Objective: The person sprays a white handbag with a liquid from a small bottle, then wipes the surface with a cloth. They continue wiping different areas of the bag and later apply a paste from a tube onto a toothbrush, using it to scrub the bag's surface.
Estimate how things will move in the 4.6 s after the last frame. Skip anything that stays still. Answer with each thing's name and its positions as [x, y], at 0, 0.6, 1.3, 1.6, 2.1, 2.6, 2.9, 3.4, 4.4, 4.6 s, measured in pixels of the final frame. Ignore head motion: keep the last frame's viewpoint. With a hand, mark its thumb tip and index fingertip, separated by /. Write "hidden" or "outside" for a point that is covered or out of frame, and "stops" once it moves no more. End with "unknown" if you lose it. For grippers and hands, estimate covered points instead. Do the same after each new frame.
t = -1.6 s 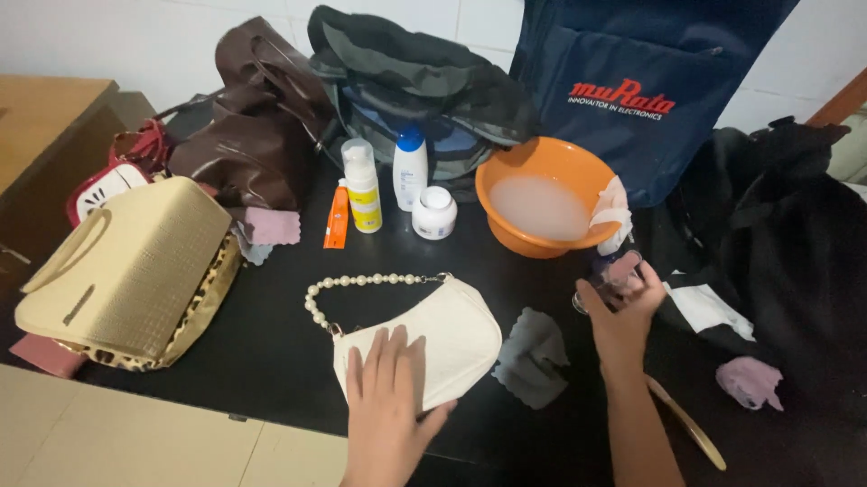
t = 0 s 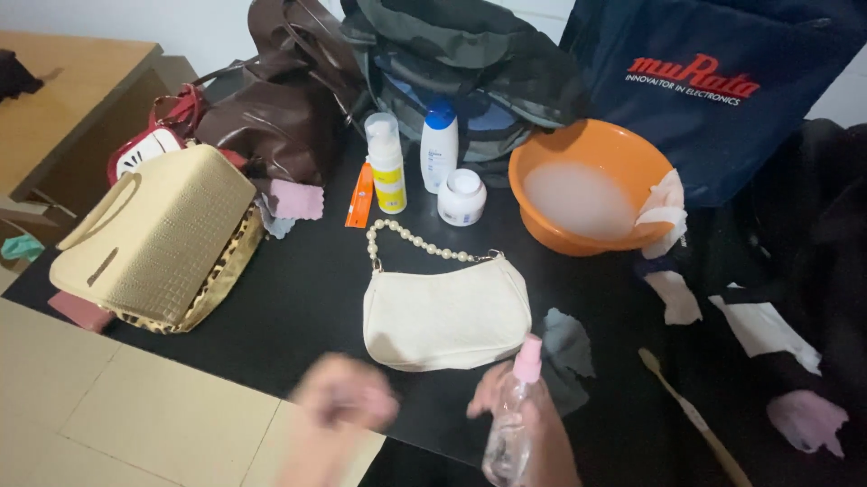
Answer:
white handbag with pearl handle: [446, 317] [446, 317] [434, 312] [433, 312] [433, 309] [433, 313] [430, 314] [428, 310] [433, 286] [438, 278]
clear spray bottle with pink nozzle: [513, 413] [506, 395] [501, 357] [474, 363] [426, 370] [398, 386] [509, 357] [569, 390] [544, 376] [532, 374]
small clear bottle cap: [355, 402] [342, 369] [329, 336] [320, 341] [305, 360] [306, 365] [306, 365] [320, 348] hidden hidden
left hand: [352, 403]/[345, 400] [487, 439]/[467, 442] [358, 322]/[342, 332] [363, 332]/[336, 341] [355, 342]/[329, 356] [354, 346]/[327, 359] [355, 344]/[328, 358] [382, 347]/[335, 344] [381, 309]/[351, 331] [371, 306]/[337, 327]
right hand: [523, 398]/[496, 414] [483, 392]/[539, 330] [486, 370]/[504, 317] [463, 375]/[474, 318] [420, 375]/[421, 321] [400, 385]/[393, 338] [496, 364]/[512, 316] [542, 379]/[584, 321] [514, 354]/[551, 315] [504, 346]/[540, 301]

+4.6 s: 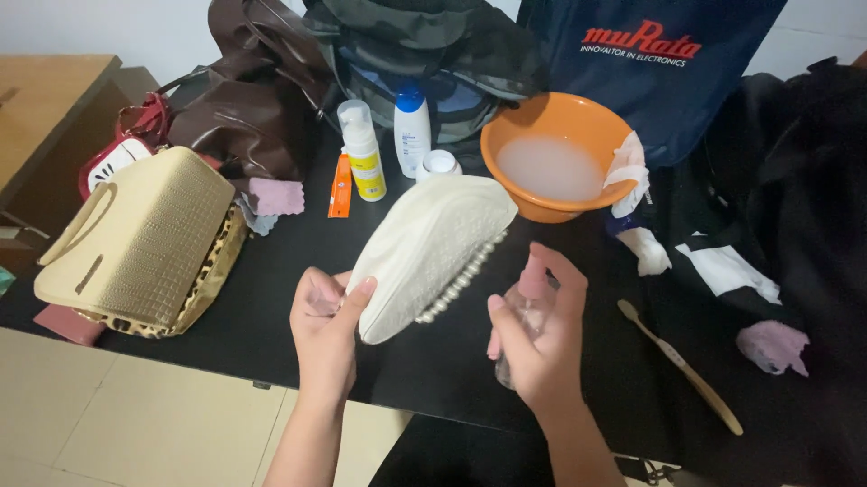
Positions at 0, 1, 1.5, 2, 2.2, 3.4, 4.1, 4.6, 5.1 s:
white handbag with pearl handle: [428, 252] [374, 233] [374, 230] [402, 257] [392, 271] [412, 251] [436, 277] [443, 291] [443, 291]
clear spray bottle with pink nozzle: [523, 318] [478, 327] [486, 321] [467, 324] [509, 278] [520, 328] [586, 338] [462, 376] [478, 380]
small clear bottle cap: hidden hidden hidden [324, 347] [305, 364] hidden hidden [445, 329] [469, 360]
left hand: [368, 281]/[338, 304] [338, 273]/[347, 260] [326, 281]/[305, 328] [362, 303]/[341, 345] [345, 313]/[316, 363] [369, 275]/[370, 268] [394, 316]/[402, 336] [407, 302]/[442, 331] [457, 332]/[505, 324]
right hand: [496, 303]/[524, 256] [442, 331]/[459, 286] [455, 318]/[473, 281] [437, 318]/[447, 274] [472, 285]/[496, 233] [495, 331]/[510, 294] [563, 311]/[623, 274] [464, 372]/[467, 320] [445, 408]/[452, 334]

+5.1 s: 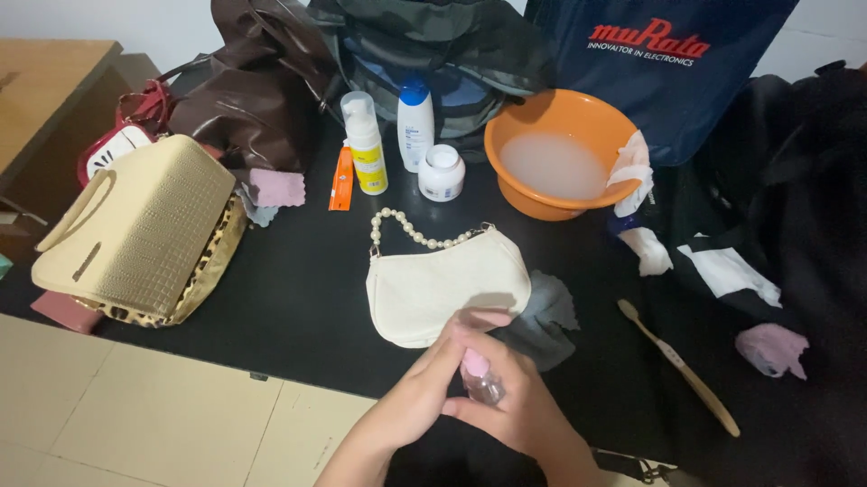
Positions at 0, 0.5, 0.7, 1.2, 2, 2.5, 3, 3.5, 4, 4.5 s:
clear spray bottle with pink nozzle: [480, 377] [530, 358] [514, 366] [294, 216] [314, 196] stops
small clear bottle cap: [473, 357] [558, 328] [526, 322] [286, 196] [299, 165] stops
blue jar lid: [622, 225] [622, 225] [622, 225] [622, 225] [496, 228] [429, 151] [433, 149] [444, 140] [453, 121] [436, 155]
left hand: [461, 329]/[509, 323] [515, 414]/[498, 302] [515, 409]/[519, 309] [327, 223]/[298, 202] [337, 260]/[296, 230] [360, 274]/[335, 247] [364, 274]/[341, 246] stops
right hand: [446, 405]/[455, 331] [512, 347]/[560, 317] [536, 337]/[539, 307] [658, 265]/[674, 237] [510, 240]/[504, 245] [432, 163]/[435, 165] [466, 165]/[448, 147] [443, 155]/[449, 126] [464, 110]/[465, 107] [435, 138]/[438, 128]

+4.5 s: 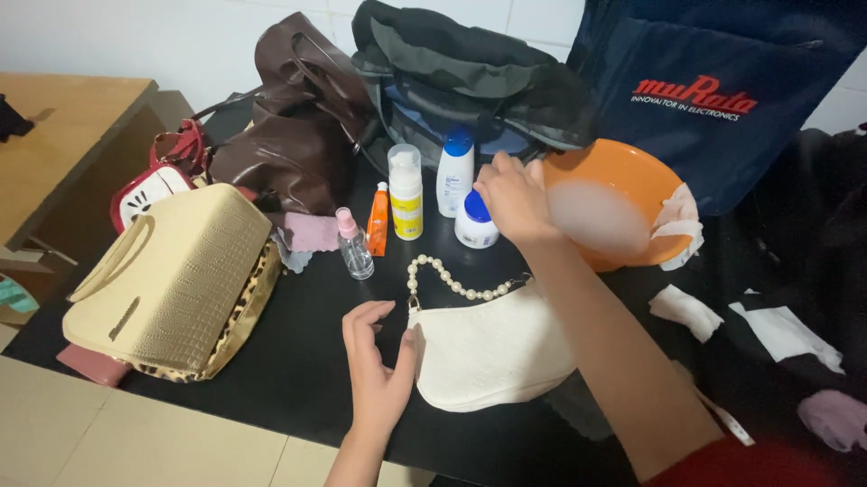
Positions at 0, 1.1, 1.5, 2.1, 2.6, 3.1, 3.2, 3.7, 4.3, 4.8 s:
gray cleaning cloth: [580, 406] [628, 350] [504, 398] [823, 277] [719, 267] stops
small white wipe: [687, 311] [687, 311] [687, 311] [687, 311] [658, 319] [535, 321] [484, 365] [502, 350] [532, 303] [537, 283]
left hand: [409, 332]/[394, 308] [449, 330]/[435, 323] [446, 334]/[438, 336] [441, 327]/[436, 326] [448, 335]/[443, 317] [443, 335]/[446, 328] [440, 336]/[444, 327] [441, 337]/[446, 328] [457, 338]/[452, 329] [443, 313]/[446, 311]
right hand: [480, 188]/[481, 177] [620, 377]/[638, 342] [505, 431]/[477, 402] [821, 295]/[853, 255] [677, 323]/[673, 318] [525, 351]/[505, 330] [495, 386]/[471, 361] [501, 388]/[488, 355] [530, 326]/[523, 304] [542, 286]/[536, 285]

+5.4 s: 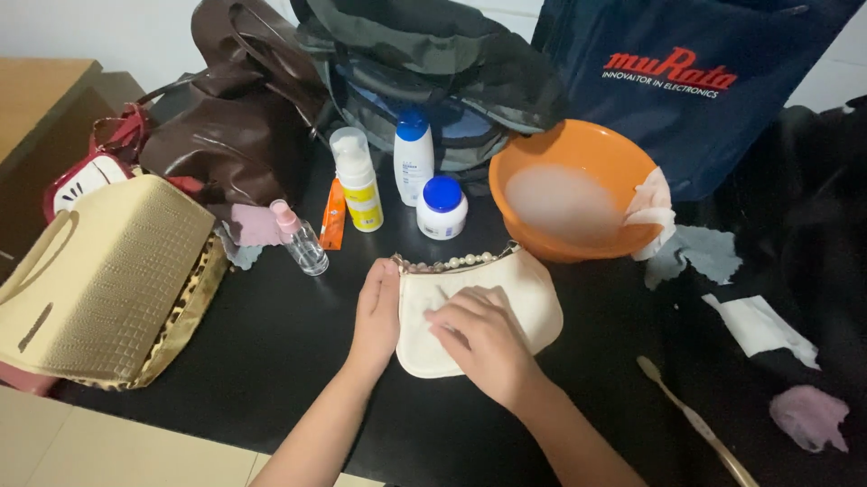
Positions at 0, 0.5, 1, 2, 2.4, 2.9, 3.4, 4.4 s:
white handbag with pearl handle: [477, 308] [478, 308] [478, 311] [461, 317] [473, 316] [476, 313] [462, 305] [466, 306]
small white wipe: [436, 300] [418, 323] [405, 328] [488, 253] [495, 364] [475, 365] [489, 336] [472, 330]
left hand: [385, 264]/[407, 283] [387, 262]/[409, 284] [388, 264]/[410, 281] [411, 272]/[415, 274] [430, 278]/[415, 271] [425, 277]/[409, 267] [413, 275]/[394, 264] [418, 280]/[398, 267]
right hand: [438, 322]/[440, 325] [430, 328]/[423, 328] [427, 332]/[408, 340] [492, 279]/[485, 270] [494, 333]/[485, 344] [483, 339]/[499, 355] [488, 324]/[497, 339] [463, 332]/[467, 337]

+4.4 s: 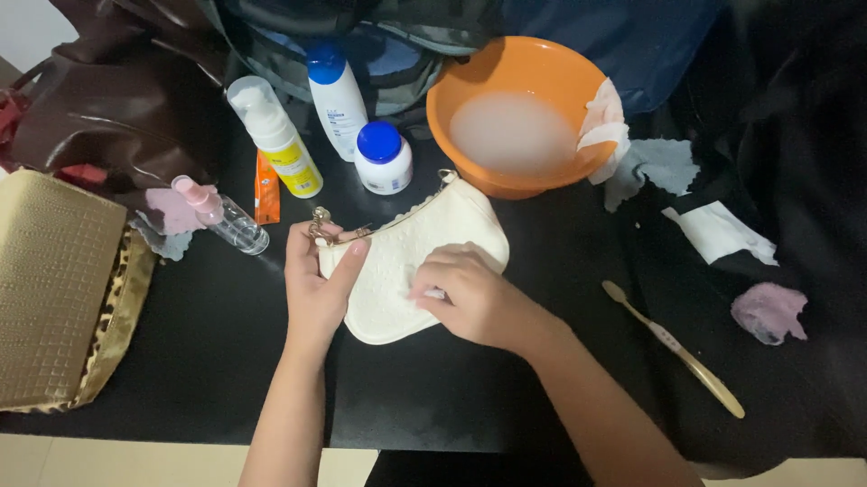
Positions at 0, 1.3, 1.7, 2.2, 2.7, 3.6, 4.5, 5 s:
white handbag with pearl handle: [416, 261] [410, 262] [419, 259] [418, 269] [417, 250] [417, 262] [395, 239] [409, 230]
small white wipe: [423, 285] [451, 266] [403, 281] [417, 235] [544, 154] [485, 221] [403, 256] [421, 253]
left hand: [358, 242]/[334, 231] [360, 238]/[336, 234] [336, 238]/[338, 234] [391, 270]/[371, 254] [406, 286]/[410, 262] [413, 287]/[413, 281] [373, 267]/[383, 292] [394, 290]/[383, 248]
right hand: [417, 289]/[423, 293] [450, 268]/[451, 273] [402, 284]/[400, 286] [452, 224]/[453, 226] [566, 170]/[567, 173] [475, 226]/[477, 231] [403, 271]/[388, 268] [416, 257]/[407, 250]

